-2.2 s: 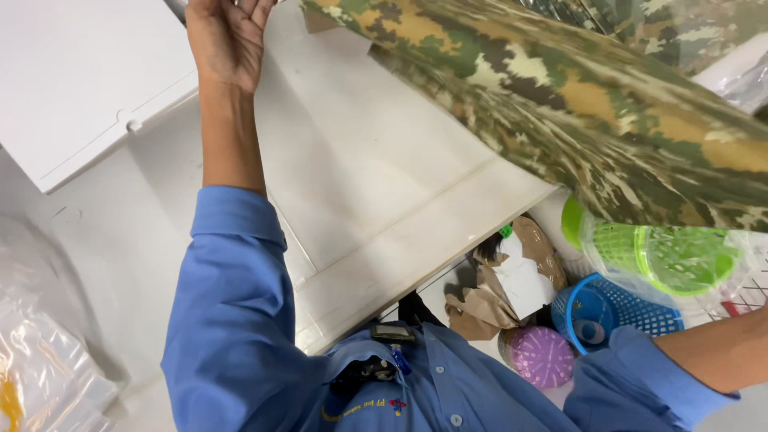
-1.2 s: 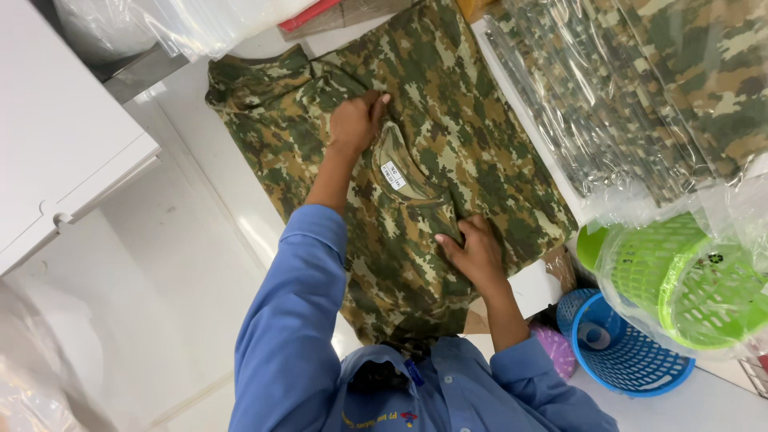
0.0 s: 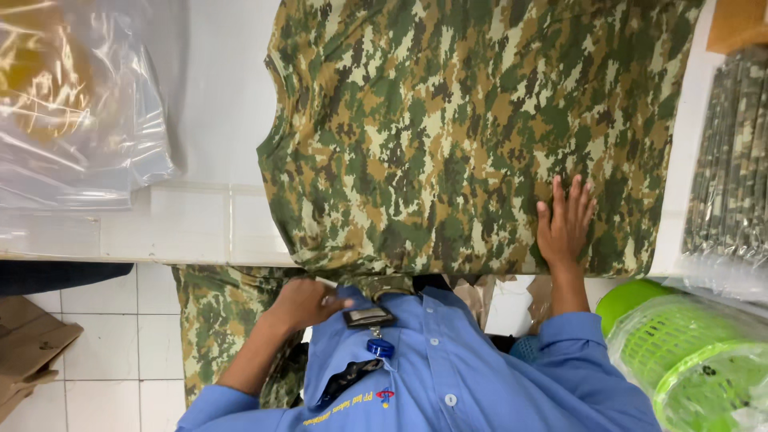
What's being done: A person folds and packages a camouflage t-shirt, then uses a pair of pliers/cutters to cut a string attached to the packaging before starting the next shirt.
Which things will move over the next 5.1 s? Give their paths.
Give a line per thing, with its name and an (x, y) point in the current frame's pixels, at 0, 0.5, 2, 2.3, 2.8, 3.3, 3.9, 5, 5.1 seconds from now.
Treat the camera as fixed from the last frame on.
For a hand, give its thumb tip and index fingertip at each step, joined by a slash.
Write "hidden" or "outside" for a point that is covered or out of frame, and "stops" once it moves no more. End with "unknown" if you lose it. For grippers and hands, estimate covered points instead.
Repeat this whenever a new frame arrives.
camouflage t-shirt: (468, 138) (478, 139) (478, 139) (478, 139) (478, 139) (478, 139) (485, 138) (487, 127) (489, 128)
white cardboard insert sheet: hidden hidden outside (439, 115) (396, 115) (350, 137) (267, 154) stops
left hand: (349, 317)/(329, 319) (351, 86)/(317, 50) (364, 157)/(374, 121) (307, 180)/(321, 164) (269, 210)/(254, 203) (261, 213)/(260, 210) (320, 287)/(310, 299) (340, 111)/(344, 113) (333, 144)/(312, 124)
right hand: (542, 208)/(559, 181) (636, 90)/(656, 67) (572, 12)/(548, 15) (571, 154)/(564, 146) (498, 141)/(516, 118) (459, 142)/(484, 119) (617, 228)/(680, 261) (661, 171)/(667, 172) (641, 164)/(666, 170)

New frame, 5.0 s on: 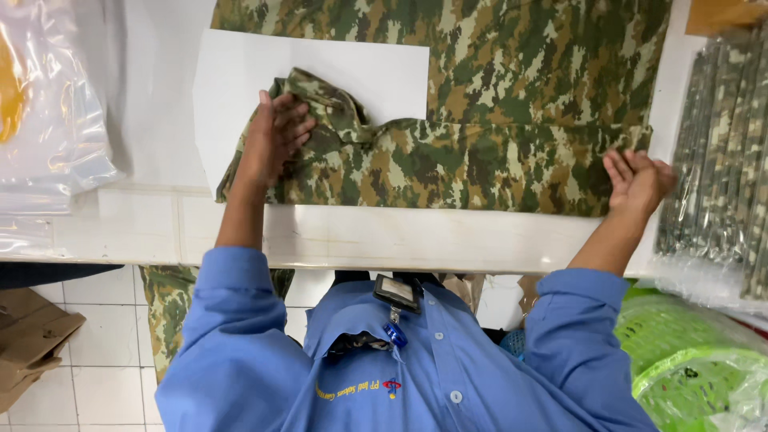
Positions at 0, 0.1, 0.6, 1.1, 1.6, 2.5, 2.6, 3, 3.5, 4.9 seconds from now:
camouflage t-shirt: (456, 114) (454, 116) (445, 102) (457, 102) (454, 99) (424, 160) (415, 160) (419, 159) (404, 158) (408, 161)
left hand: (263, 106)/(284, 105) (259, 142)/(241, 120) (238, 163)/(220, 172) (285, 5)/outside outside/(246, 4) (307, 166)/(304, 167) (323, 246)/(329, 250) (242, 186)/(225, 188) (248, 186)/(229, 180) (237, 167)/(233, 157)
right hand: (639, 159)/(646, 160) (610, 153)/(637, 159) (389, 100)/(404, 55) (611, 5)/outside (688, 30)/(679, 18) (612, 117)/(635, 96) (609, 116)/(630, 96) (264, 186)/(248, 175) (257, 162)/(257, 148) (591, 49)/(594, 36)

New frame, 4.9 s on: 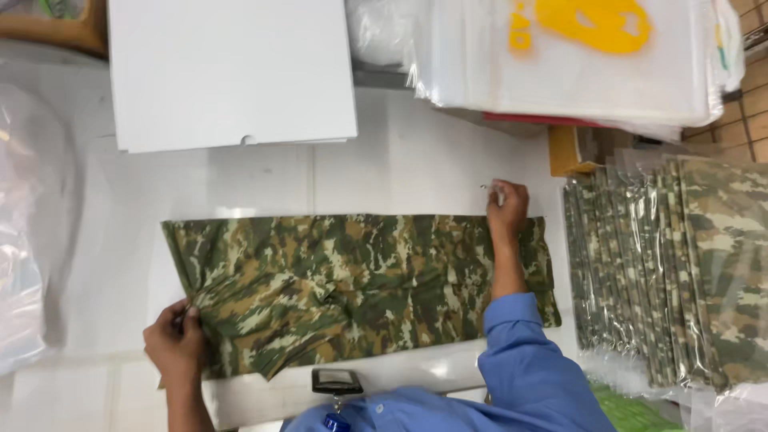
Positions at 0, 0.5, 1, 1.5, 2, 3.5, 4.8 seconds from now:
camouflage t-shirt: (360, 288) (364, 286) (361, 280) (314, 283) (297, 276) (362, 293) (290, 310)
small clear plastic clip: hidden hidden (437, 137) (159, 327) (158, 322) (193, 317) hidden
left hand: (192, 318)/(188, 308) (193, 313)/(182, 304) (194, 318)/(186, 319) (194, 326)/(177, 334) (191, 322)/(179, 337) (280, 345)/(268, 324) (257, 368)/(248, 348)
right hand: (489, 194)/(489, 185) (547, 68)/(536, 47) (443, 147)/(447, 137) (173, 308)/(168, 317) (174, 313)/(169, 314) (342, 292)/(353, 257) (322, 285)/(336, 212)

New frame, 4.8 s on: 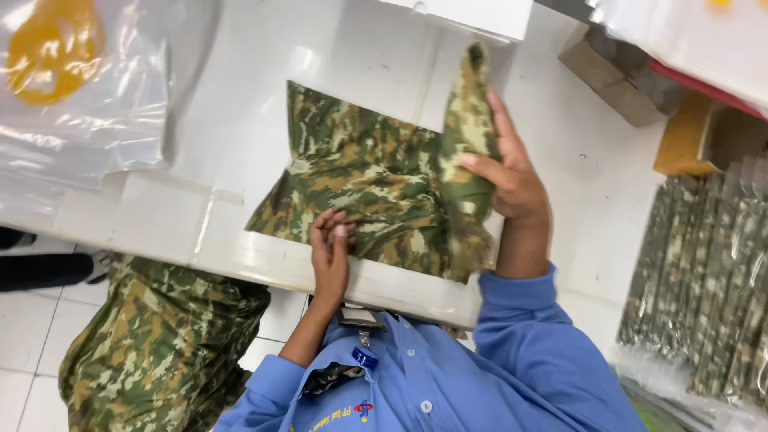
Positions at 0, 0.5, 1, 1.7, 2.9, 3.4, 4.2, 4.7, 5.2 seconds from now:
camouflage t-shirt: (402, 186) (349, 177) (416, 194) (426, 169) (422, 176) (417, 168) (418, 178) (436, 155) (462, 184)
white cardboard insert sheet: hidden hidden hidden hidden (433, 72) (423, 74) (417, 85) (371, 81) (366, 212)
left hand: (342, 236)/(335, 217) (292, 182)/(284, 182) (381, 116)/(370, 121) (381, 99)/(381, 89) (370, 82)/(366, 83) (332, 152)/(329, 151) (342, 207)/(351, 203) (330, 162)/(336, 158) (390, 137)/(377, 132)
right hand: (457, 163)/(490, 98) (411, 154)/(419, 141) (485, 142)/(490, 142) (474, 112)/(472, 99) (489, 102)/(500, 97) (437, 131)/(418, 116) (374, 169)/(367, 156) (366, 156)/(359, 128) (424, 212)/(441, 188)

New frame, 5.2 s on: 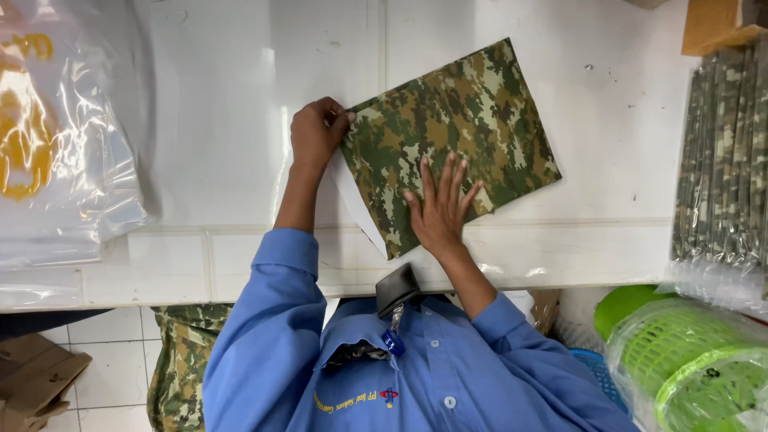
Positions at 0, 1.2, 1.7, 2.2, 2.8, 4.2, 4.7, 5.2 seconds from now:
camouflage t-shirt: (450, 146) (449, 113) (464, 121) stops
white cardboard insert sheet: (356, 206) (440, 217) (474, 219) stops
clear plastic bag with yellow emblem: hidden hidden outside outside outside (356, 101) (299, 82) (276, 86)
clear plastic bag with yellow emblem: hidden hidden hidden hidden (600, 1) outside outside outside
left hand: (356, 121)/(341, 120) (377, 194)/(359, 175) (421, 144)/(407, 142) (637, 69)/(625, 58) (463, 30)/(477, 35) (240, 162)/(276, 146) (213, 161)/(202, 133) (256, 198)/(201, 111)
right hand: (413, 192)/(426, 160) (625, 53)/(643, 49) outside outside (759, 15)/outside outside outside outside

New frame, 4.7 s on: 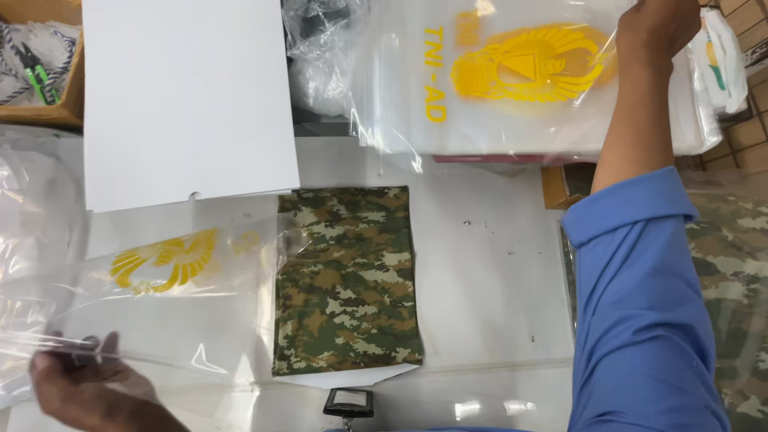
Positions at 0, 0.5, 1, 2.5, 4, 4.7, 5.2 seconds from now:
clear plastic bag with yellow emblem: (162, 276) (105, 303) (247, 285) hidden (381, 241) (310, 292) (319, 302)
clear plastic bag with yellow emblem: (528, 70) (532, 62) (492, 128) (492, 128) (492, 128) hidden hidden
left hand: (40, 368)/(51, 335) (36, 420)/(25, 334) (320, 315)/(296, 315) unknown
right hand: (653, 6)/outside outside (321, 301)/(318, 299) unknown

